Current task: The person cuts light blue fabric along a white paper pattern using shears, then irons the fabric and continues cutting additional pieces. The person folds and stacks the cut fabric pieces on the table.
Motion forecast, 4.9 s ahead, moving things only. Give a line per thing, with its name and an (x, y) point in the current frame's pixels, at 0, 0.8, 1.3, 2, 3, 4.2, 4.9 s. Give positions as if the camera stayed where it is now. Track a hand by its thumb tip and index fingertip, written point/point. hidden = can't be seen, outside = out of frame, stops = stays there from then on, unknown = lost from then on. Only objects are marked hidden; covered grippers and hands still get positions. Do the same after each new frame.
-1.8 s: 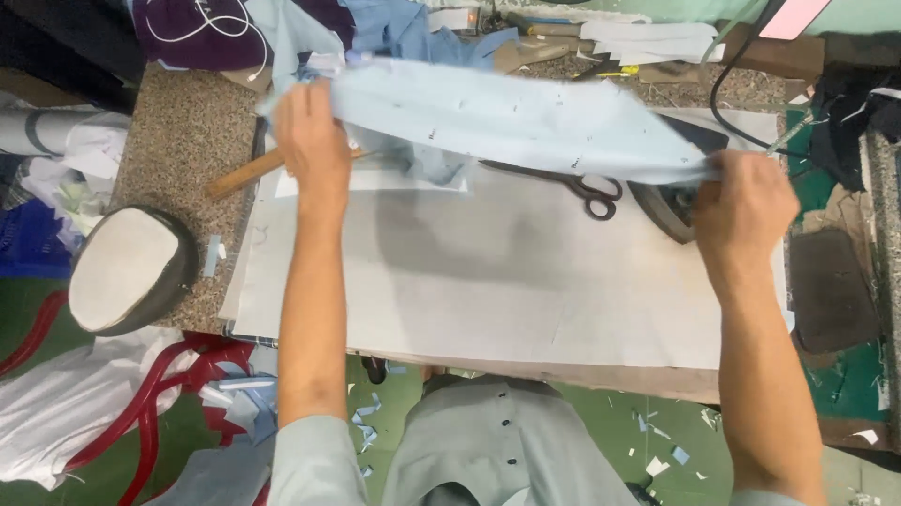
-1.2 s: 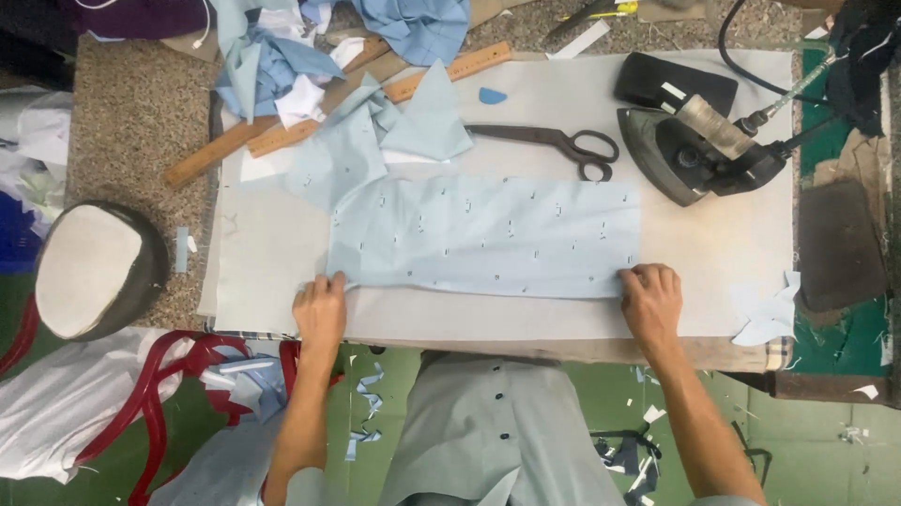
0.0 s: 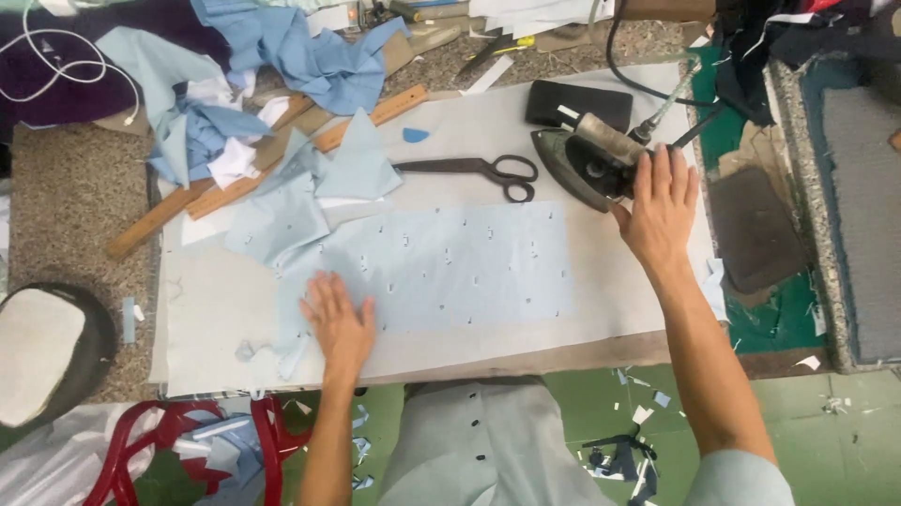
steam iron: (598, 162) (604, 217) (341, 306) (350, 292) (600, 248) (612, 199) (612, 199)
white paper collar pattern: (208, 226) (208, 226) (208, 226) (208, 226) (208, 226) (182, 228) (237, 260)
left hand: (370, 299)/(335, 276) (390, 315)/(364, 288) (298, 415)/(262, 402) (316, 307)/(285, 278) (343, 284)/(318, 257) (187, 246)/(200, 244) (256, 267)/(251, 271)
right hand: (614, 207)/(642, 155) (596, 190)/(631, 186) (304, 309)/(331, 285) (307, 288)/(328, 280) (588, 220)/(614, 226) (510, 309)/(532, 288) (443, 322)/(468, 279)

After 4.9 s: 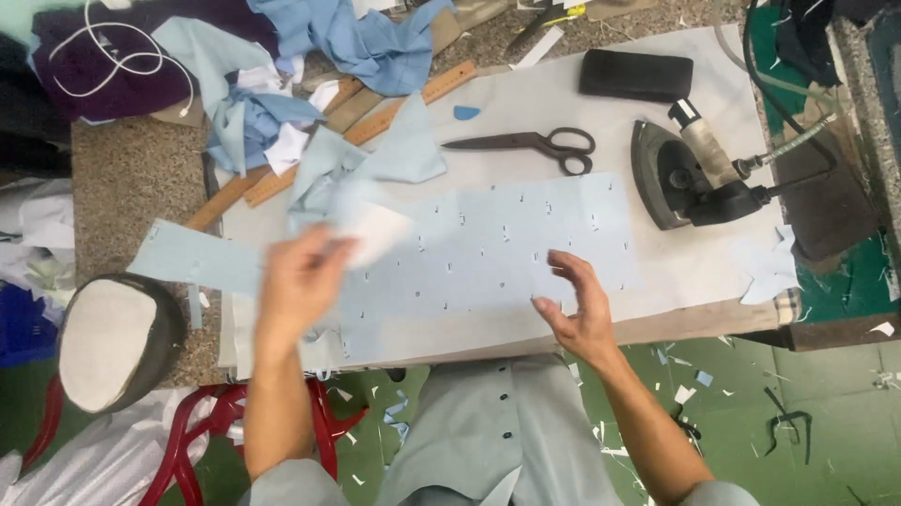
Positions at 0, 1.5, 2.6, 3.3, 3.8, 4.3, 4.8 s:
large black shears: (532, 141) (534, 146) (619, 389) (580, 355) (600, 352) (631, 350) (631, 373)
white paper collar pattern: (369, 232) (489, 286) stops
left hand: (360, 245)/(354, 250) (504, 339)/(476, 313) (537, 319)/(513, 281) (480, 329)/(455, 297) (481, 328)/(454, 297) (482, 329)/(456, 298) (511, 333)/(487, 299)
right hand: (531, 299)/(554, 255) (579, 172)/(558, 135) (625, 434)/(610, 422) (596, 396)/(590, 397) (616, 396)/(616, 406) (638, 392)/(631, 391) (640, 430)/(628, 422)

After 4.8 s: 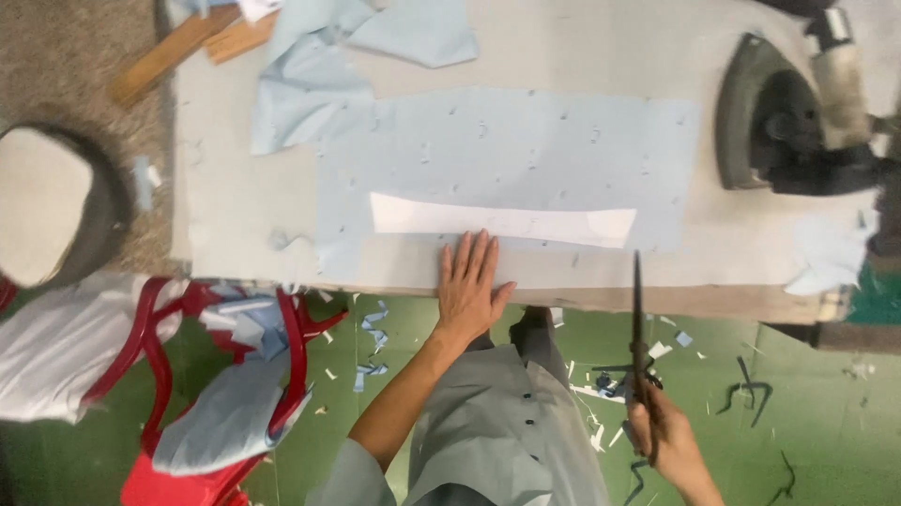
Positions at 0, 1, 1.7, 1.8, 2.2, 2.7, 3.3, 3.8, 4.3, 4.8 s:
steam iron: (788, 115) (788, 115) (788, 115) (788, 115) (788, 115) (808, 121) outside outside stops
large black shears: (639, 349) (626, 314) (646, 333) (658, 348) (874, 88) (861, 64) outside (891, 178) (779, 224) (751, 226)
pale blue fabric offcut: (831, 253) (831, 253) (831, 253) (831, 253) (831, 253) (831, 253) (833, 246) (858, 281) (828, 272) (828, 272)
left hand: (515, 283)/(495, 239) (575, 281)/(562, 235) (579, 284)/(562, 233) (577, 284)/(562, 234) (575, 284)/(555, 236) (576, 268)/(549, 236) (856, 298)/(830, 243) (860, 307)/(851, 287) (682, 251)/(624, 238) (678, 248)/(622, 237)
right hand: (634, 410)/(619, 395) (630, 350)/(596, 351) (640, 380)/(624, 378) (644, 401)/(654, 388) (827, 158)/outside outside outside outside (862, 242)/(811, 261) (819, 251)/(787, 262)

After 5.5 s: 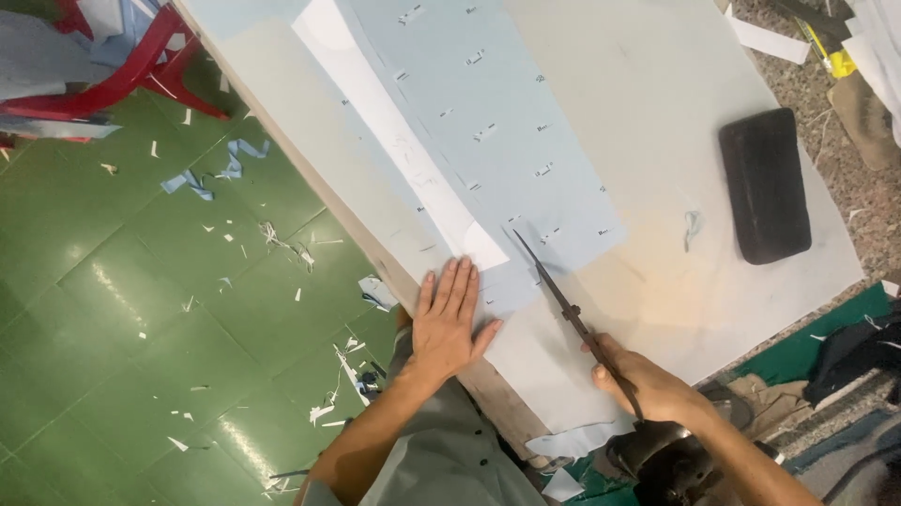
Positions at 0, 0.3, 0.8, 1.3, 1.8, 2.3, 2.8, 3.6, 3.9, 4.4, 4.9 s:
large black shears: (572, 313) (573, 310) (543, 271) (548, 274) (557, 285) (537, 264) (521, 245) (495, 205) (455, 160) (457, 149) (425, 110)
left hand: (502, 318)/(475, 268) (502, 317)/(475, 268) (501, 320)/(479, 269) (465, 282)/(437, 223) (464, 272)/(434, 218) (459, 268)/(430, 214) (451, 264)/(421, 210) (399, 172)/(365, 110) (396, 166)/(361, 104) (393, 162)/(357, 101) (387, 156)/(354, 98)
right hand: (594, 368)/(581, 342) (592, 362)/(584, 351) (543, 304)/(559, 295) (573, 324)/(559, 302) (580, 334)/(570, 318) (552, 311)/(549, 297) (537, 289)/(534, 291) (503, 234)/(516, 260) (455, 191)/(475, 213) (458, 178)/(476, 206) (421, 144)/(447, 166)

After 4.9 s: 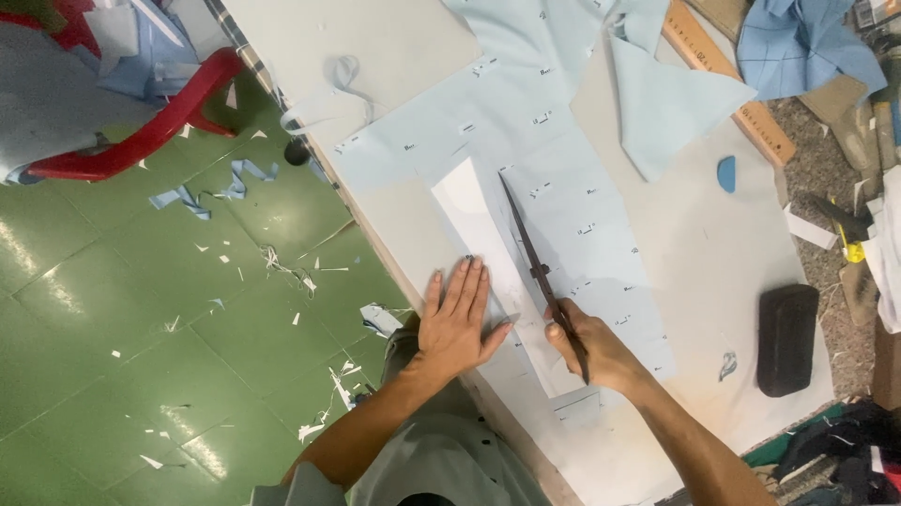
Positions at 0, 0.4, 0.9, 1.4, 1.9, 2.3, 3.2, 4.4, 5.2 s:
light blue patterned fabric: (563, 225) (563, 225) (563, 225) (563, 225) (563, 225) (563, 225) (572, 241) (504, 23) outside
large black shears: (541, 273) (530, 239) (539, 270) (367, 301) (367, 217) (372, 213) (507, 354) (681, 319) (684, 318)
left hand: (514, 324)/(489, 270) (512, 323)/(488, 271) (495, 327)/(477, 271) (395, 142)/(427, 91) (393, 136)/(418, 102) (395, 134)/(419, 102) (558, 147)/(572, 51) (546, 75)/(553, 59) outside
right hand: (550, 322)/(550, 317) (542, 282)/(535, 285) (553, 327)/(547, 325) (350, 352)/(320, 354) (326, 243)/(313, 233) (342, 239)/(309, 231) (483, 405)/(458, 371) (612, 321)/(648, 328) (742, 57)/(790, 48)

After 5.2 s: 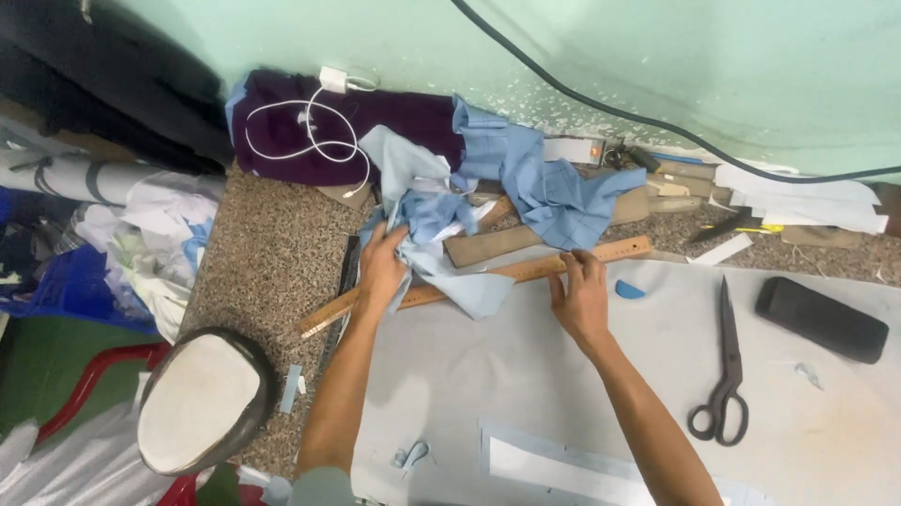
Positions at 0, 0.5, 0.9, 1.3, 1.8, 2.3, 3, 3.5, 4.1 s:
light blue patterned fabric: (443, 274) (455, 315) (454, 323) (457, 326) (467, 347) (459, 359) (471, 354) stops
bunch of blue and white fabric scraps: (420, 211) (481, 391) (484, 402) (498, 409) (461, 482) (477, 480) (372, 187) (396, 211) (396, 211)
medium blue fabric remnant: (556, 194) (561, 200) (557, 193) (522, 337) (462, 439) (495, 442) (388, 187) (401, 223) (401, 223)
folded blue checked fabric piece: hidden hidden hidden hidden hidden hidden hidden (531, 265) (584, 376)
left hand: (405, 251)/(411, 226) (467, 418)/(467, 409) (472, 429)/(475, 420) (502, 441)/(500, 443) (498, 481)/(501, 454) (393, 389)/(371, 372) (408, 218)/(367, 195) (377, 248)/(378, 248) (545, 333)/(534, 325)
right hand: (551, 273)/(565, 253) (553, 264)/(535, 257) (551, 261)/(560, 236) outside (516, 489)/(506, 463) (534, 440)/(523, 393) (485, 248)/(491, 242) (547, 306)/(551, 326) (645, 475)/(660, 465)

